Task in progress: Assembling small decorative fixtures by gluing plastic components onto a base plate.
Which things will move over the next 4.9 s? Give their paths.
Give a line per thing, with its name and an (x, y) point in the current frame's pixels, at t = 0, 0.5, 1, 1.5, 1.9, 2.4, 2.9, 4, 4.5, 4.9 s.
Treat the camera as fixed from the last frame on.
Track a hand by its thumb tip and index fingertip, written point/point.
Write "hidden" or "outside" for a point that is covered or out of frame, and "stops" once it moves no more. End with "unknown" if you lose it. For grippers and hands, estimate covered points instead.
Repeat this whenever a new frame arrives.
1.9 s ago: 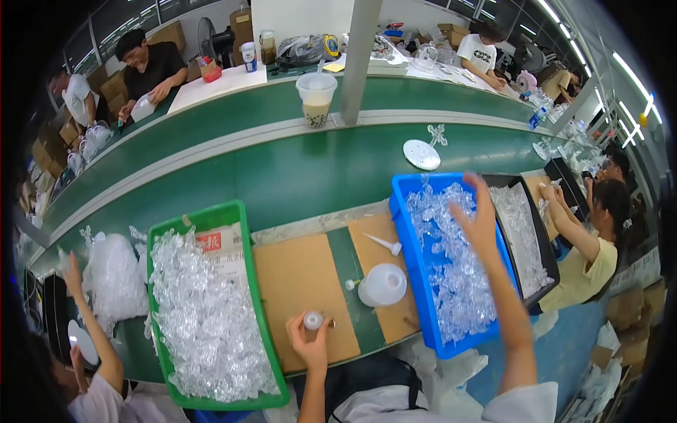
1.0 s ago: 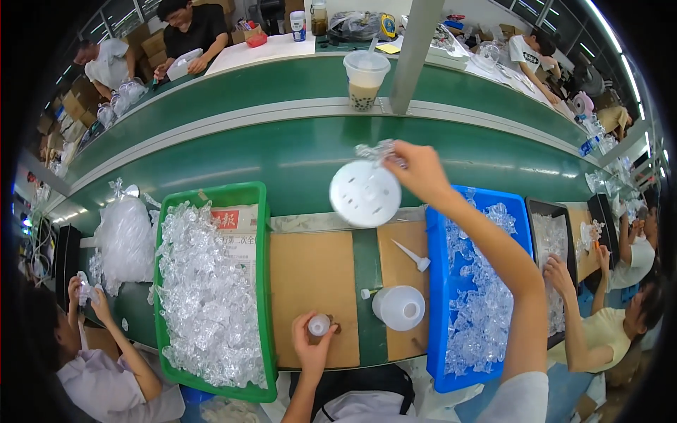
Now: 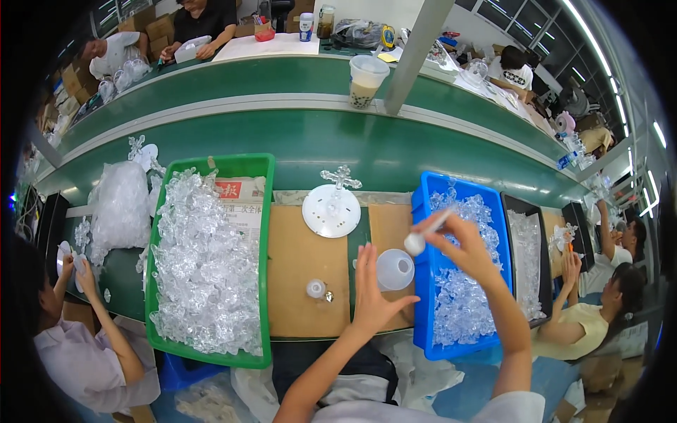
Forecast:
white base plate with clear cross: (145, 157) (145, 157) (145, 157) (145, 157) (145, 157) (145, 157) (145, 157) (311, 113) (392, 188) (387, 215)
large translucent squeeze bottle: (392, 271) (398, 270) (402, 274) (398, 275) (399, 273) (453, 117) (431, 107) stops
long white nozzle cap: (423, 235) (417, 264) (423, 267) (421, 268) (425, 267) (487, 99) (447, 88) (445, 83) stops
left hand: (413, 294)/(374, 252) (414, 283)/(391, 249) (413, 280)/(399, 253) (413, 284)/(397, 253) (403, 293)/(380, 255) (301, 317)/(279, 295) (288, 311)/(267, 292) (319, 320)/(302, 298) (328, 318)/(293, 288) (330, 298)/(299, 270)
right hand: (423, 235)/(421, 229) (411, 278)/(407, 257) (394, 259)/(387, 259) (383, 269)/(381, 267) (398, 293)/(410, 243) (447, 125)/(469, 102) (422, 113)/(445, 99) (347, 100)/(350, 100) (411, 166)/(410, 157) (414, 200)/(399, 180)

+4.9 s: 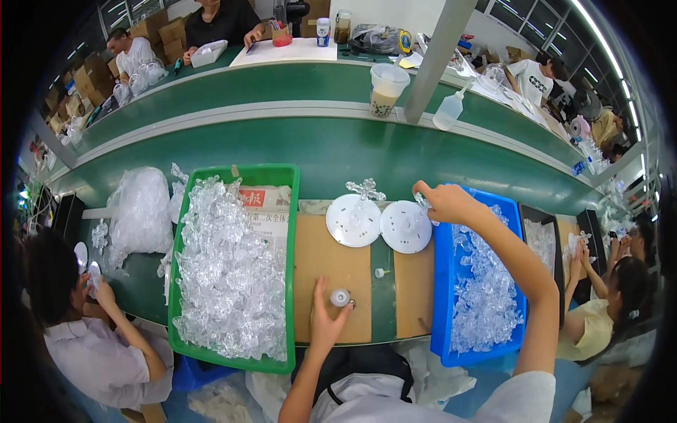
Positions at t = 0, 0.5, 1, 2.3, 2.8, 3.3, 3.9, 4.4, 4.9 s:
small glue bottle: (340, 298) (339, 299) (343, 298) (347, 297) (351, 295) (353, 297) stops
small cap with yellow needle tip: (380, 273) (380, 273) (352, 295) (345, 295) (352, 291) hidden hidden (356, 290) (356, 291)
left hand: (349, 306)/(320, 279) (353, 304)/(336, 280) (364, 302)/(349, 276) (371, 293)/(361, 283) (374, 292)/(362, 282) stops
right hand: (432, 212)/(418, 192) (391, 273)/(385, 259) (363, 303)/(356, 288) (366, 295)/(349, 296) (365, 297)/(359, 288) (366, 298)/(360, 286) (370, 293)/(362, 284) (362, 297)/(373, 285) (367, 298)/(359, 284)

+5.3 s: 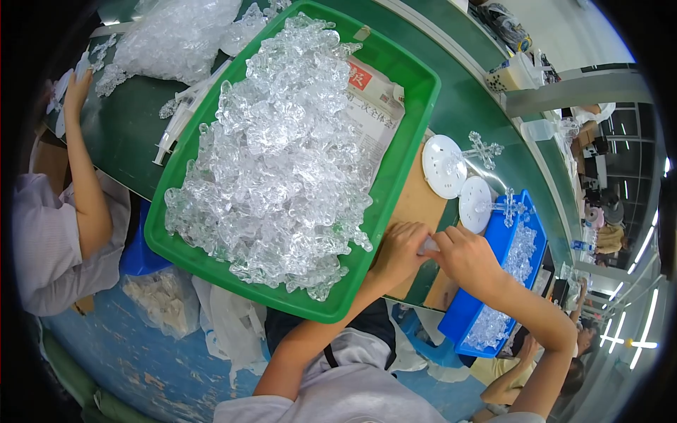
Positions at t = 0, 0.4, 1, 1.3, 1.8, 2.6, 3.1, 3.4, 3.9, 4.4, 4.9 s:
small glue bottle: (426, 246) (426, 249) (427, 249) (427, 249) (433, 252) (434, 251) (434, 258) (434, 262) (423, 251) (423, 249) (434, 258)
small cap with yellow needle tip: (433, 244) (433, 246) (435, 248) (432, 248) (439, 250) (439, 250) (444, 258) (436, 254) (426, 250) (428, 247) (438, 259)
left hand: (426, 250)/(426, 236) (431, 253)/(426, 241) (434, 255)/(427, 241) (436, 256)/(427, 241) (431, 255)/(430, 242) (430, 258)/(432, 241) (443, 266)/(437, 252) (436, 271)/(433, 257) (431, 258)/(428, 245) (428, 251)/(423, 241) (441, 268)/(438, 253)
right hand: (433, 255)/(438, 241) (447, 254)/(436, 239) (445, 260)/(439, 244) (440, 260)/(439, 242) (449, 263)/(447, 239) (433, 261)/(449, 251) (445, 273)/(465, 248) (429, 264)/(447, 257) (430, 252)/(450, 236) (424, 257)/(436, 240) (429, 266)/(448, 266)

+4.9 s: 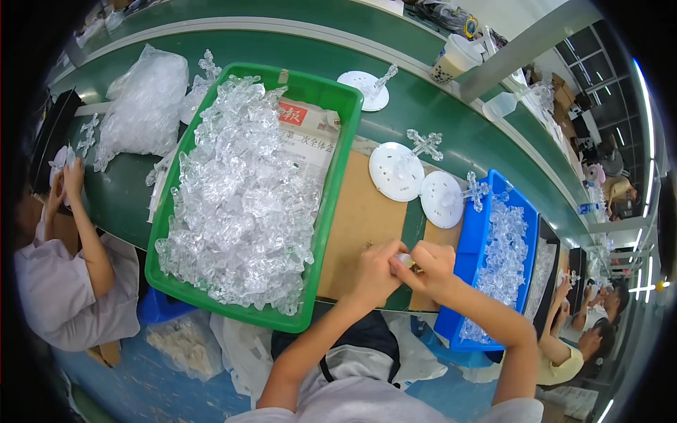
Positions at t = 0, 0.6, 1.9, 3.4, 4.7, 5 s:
white base plate with clear cross: (364, 91) (364, 91) (364, 91) (420, 244) stops
small glue bottle: (401, 261) (405, 262) (409, 288) (354, 245) (357, 248) (364, 252)
small cap with yellow needle tip: (408, 261) (413, 259) (416, 289) (357, 245) (361, 247) hidden
left hand: (412, 268)/(404, 255) (410, 264)/(401, 254) (413, 297)/(413, 280) (367, 265)/(346, 227) (369, 254)/(352, 224) (380, 254)/(372, 242)
right hand: (391, 268)/(410, 265) (395, 274)/(412, 265) (416, 290)/(428, 278) (443, 234)/(442, 211) (374, 258)/(379, 239) (365, 256)/(375, 244)

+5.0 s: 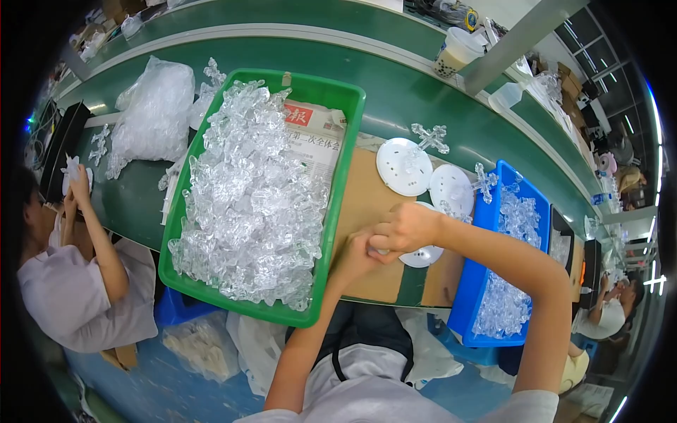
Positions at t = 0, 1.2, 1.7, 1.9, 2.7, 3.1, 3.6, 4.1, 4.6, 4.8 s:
small glue bottle: (377, 247) (417, 287) (418, 259) (430, 298) (434, 258) (428, 258) (427, 278) (419, 253) (432, 240) (434, 231)
small cap with yellow needle tip: hidden hidden (429, 256) (441, 301) hidden hidden (449, 279) (440, 252) (451, 226) (445, 215)
left hand: (392, 250)/(384, 238) (419, 295)/(419, 277) (431, 269)/(423, 251) (440, 310)/(447, 293) (445, 280)/(445, 248) (445, 280)/(447, 257) (437, 298)/(441, 275) (435, 260)/(428, 243) (454, 257)/(441, 233) (460, 249)/(447, 225)
right hand: (377, 251)/(386, 239) (415, 279)/(425, 270) (417, 260)/(433, 254) (426, 302)/(448, 282) (453, 209)/(440, 258) (459, 204)/(462, 266) (432, 286)/(452, 263) (423, 248)/(441, 250) (489, 198)/(460, 226) (508, 170)/(474, 217)

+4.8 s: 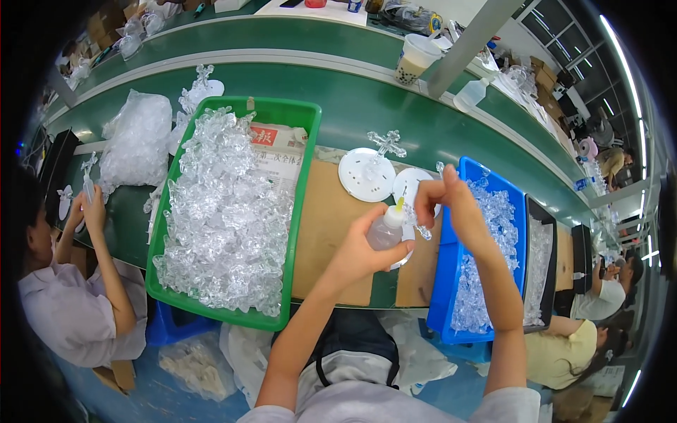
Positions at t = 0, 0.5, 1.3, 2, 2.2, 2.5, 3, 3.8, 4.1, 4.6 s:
white base plate with clear cross: (206, 92) (206, 92) (276, 60) (335, 215) stops
small glue bottle: (386, 232) (337, 262) (330, 258) (344, 297) (343, 280) (372, 272) (398, 280) (431, 292) (423, 312) (431, 287)
small cap with yellow needle tip: (396, 215) (344, 256) (337, 255) (350, 294) (351, 273) (386, 266) (416, 281) (457, 291) (457, 288) (458, 283)
left hand: (413, 246)/(401, 224) (352, 251)/(336, 249) (349, 249)/(334, 247) (361, 284)/(344, 284) (363, 268)/(345, 267) (387, 262)/(371, 254) (412, 279)/(402, 266) (438, 296)/(439, 279) (429, 330)/(446, 312) (443, 298)/(444, 276)
right hand: (447, 160)/(426, 213) (336, 115)/(340, 103) (307, 40)/(311, 36) (353, 191)/(341, 178) (366, 205)/(366, 194) (368, 262)/(400, 264) (400, 273)/(419, 277) (436, 282)/(462, 284) (438, 317)/(461, 303) (458, 297)/(456, 279)

